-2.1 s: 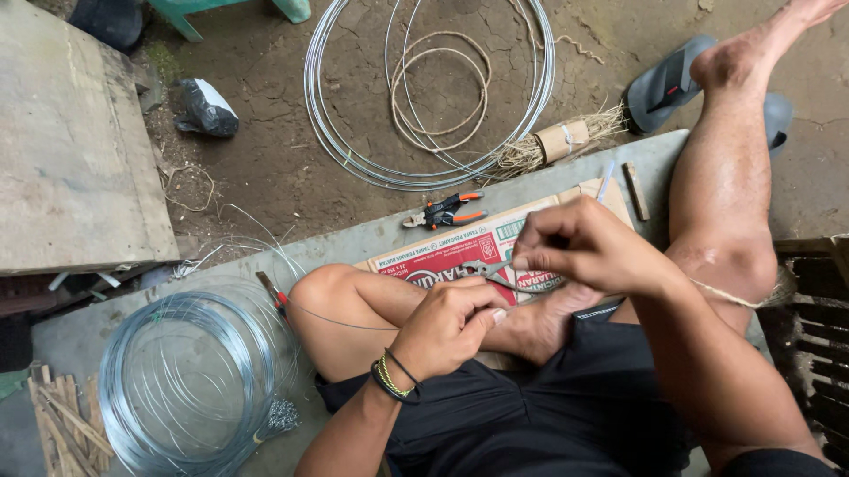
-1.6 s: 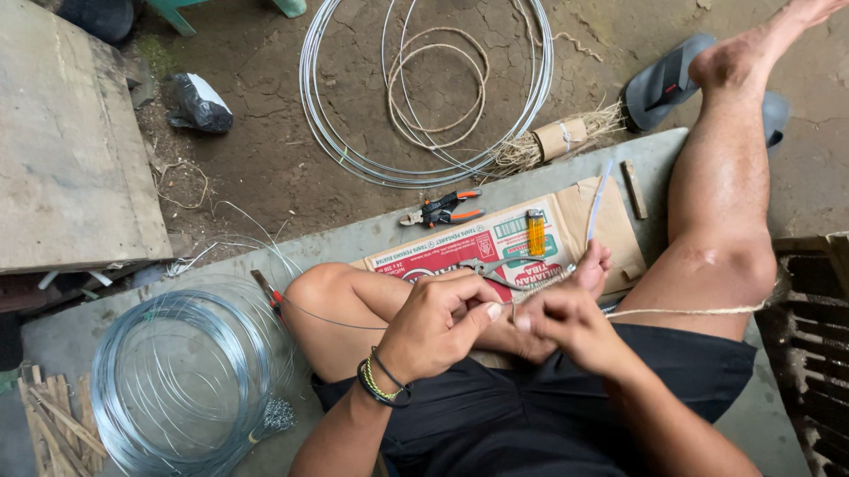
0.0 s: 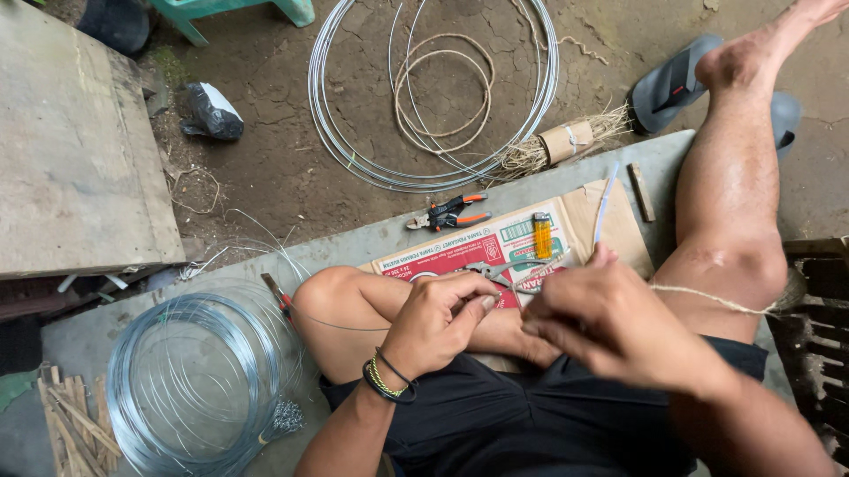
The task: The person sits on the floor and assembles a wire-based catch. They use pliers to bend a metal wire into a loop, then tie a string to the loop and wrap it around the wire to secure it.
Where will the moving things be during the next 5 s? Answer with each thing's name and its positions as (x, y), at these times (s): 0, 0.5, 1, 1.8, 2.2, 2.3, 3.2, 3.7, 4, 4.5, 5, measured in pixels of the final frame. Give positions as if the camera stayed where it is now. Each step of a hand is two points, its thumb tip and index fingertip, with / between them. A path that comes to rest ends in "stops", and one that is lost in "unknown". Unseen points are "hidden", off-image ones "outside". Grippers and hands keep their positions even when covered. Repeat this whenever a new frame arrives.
thin metal wire with looped end: (501, 295) (511, 314) (502, 309) (506, 313) (503, 293) (506, 297) (502, 289) (508, 314) (490, 292) (507, 306) (493, 292)
tan twine string: (663, 288) (649, 300) (688, 288) (698, 285) (655, 315) (658, 321) (655, 307) (673, 280) (660, 274) (646, 302) (651, 275)
left hand: (489, 302)/(495, 298) (498, 319)/(504, 315) (496, 309)/(502, 306) (496, 315)/(499, 313) (488, 300)/(492, 296) (490, 305)/(494, 300) (492, 295)/(493, 293) (495, 320)/(502, 317) (482, 296)/(488, 292) (493, 311)/(496, 308) (487, 297)/(490, 293)
right hand: (542, 331)/(539, 321) (516, 279)/(516, 281) (536, 312)/(532, 301) (511, 271)/(513, 269) (529, 347)/(535, 349) (521, 331)/(522, 335) (539, 349)/(535, 338) (507, 263)/(507, 263) (523, 301)/(522, 291) (514, 290)/(511, 292) (518, 305)/(523, 295)

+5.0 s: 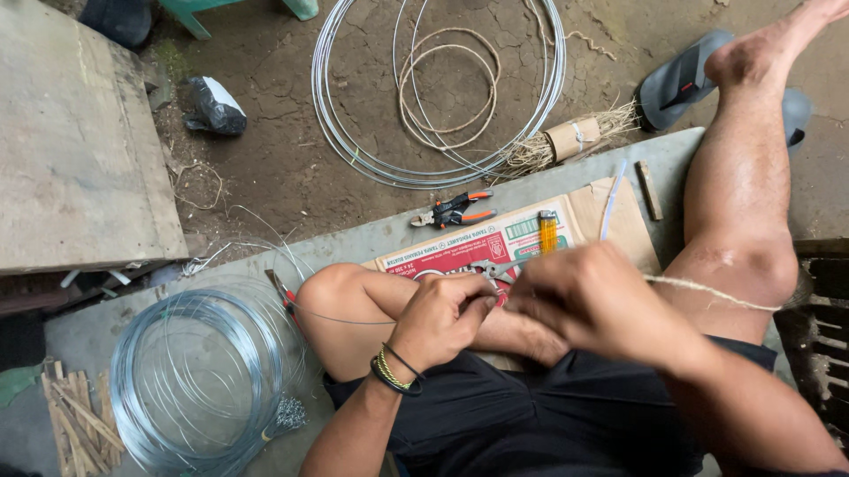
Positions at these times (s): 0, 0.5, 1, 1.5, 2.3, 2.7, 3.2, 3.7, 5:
thin metal wire with looped end: (497, 294) (513, 312) (501, 300) (516, 314) (506, 295) (517, 321) (501, 290) (516, 315) (513, 314)
tan twine string: (661, 280) (653, 297) (666, 279) (653, 305) (647, 315) (676, 273) (645, 299) (700, 281) (510, 262)
left hand: (491, 299)/(495, 295) (500, 318)/(502, 318) (493, 303)/(496, 301) (504, 320)/(505, 320) (496, 301)/(498, 302) (511, 324)/(512, 323) (490, 296)/(492, 296) (502, 322)/(516, 312) (498, 321)/(510, 316)
right hand: (523, 309)/(529, 298) (517, 294)/(517, 299) (528, 317)/(532, 309) (517, 300)/(519, 306) (530, 366)/(527, 362) (508, 259)/(509, 259) (538, 375)/(537, 366) (505, 251)/(509, 251) (505, 225)/(512, 220)

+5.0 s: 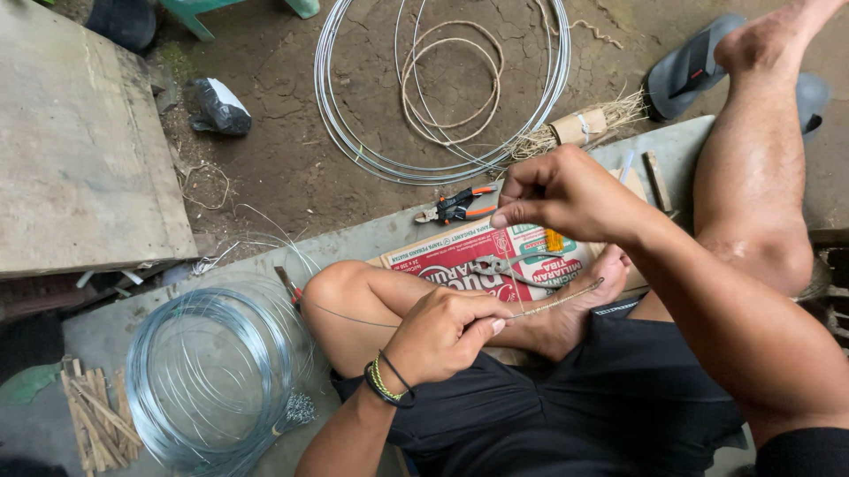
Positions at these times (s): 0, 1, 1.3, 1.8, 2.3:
thin metal wire with looped end: (512, 315) (520, 327) (506, 312) (502, 291) (510, 322)
tan twine string: (509, 262) (518, 279) (708, 272) (657, 305) (509, 275)
left hand: (497, 323)/(509, 317) (506, 331)/(516, 326) (496, 312)/(507, 308) (487, 300)/(494, 294) (493, 326)/(505, 321)
right hand: (504, 225)/(511, 219) (510, 241)/(509, 243) (530, 282)/(528, 270) (529, 324)/(525, 326) (508, 237)/(510, 229)

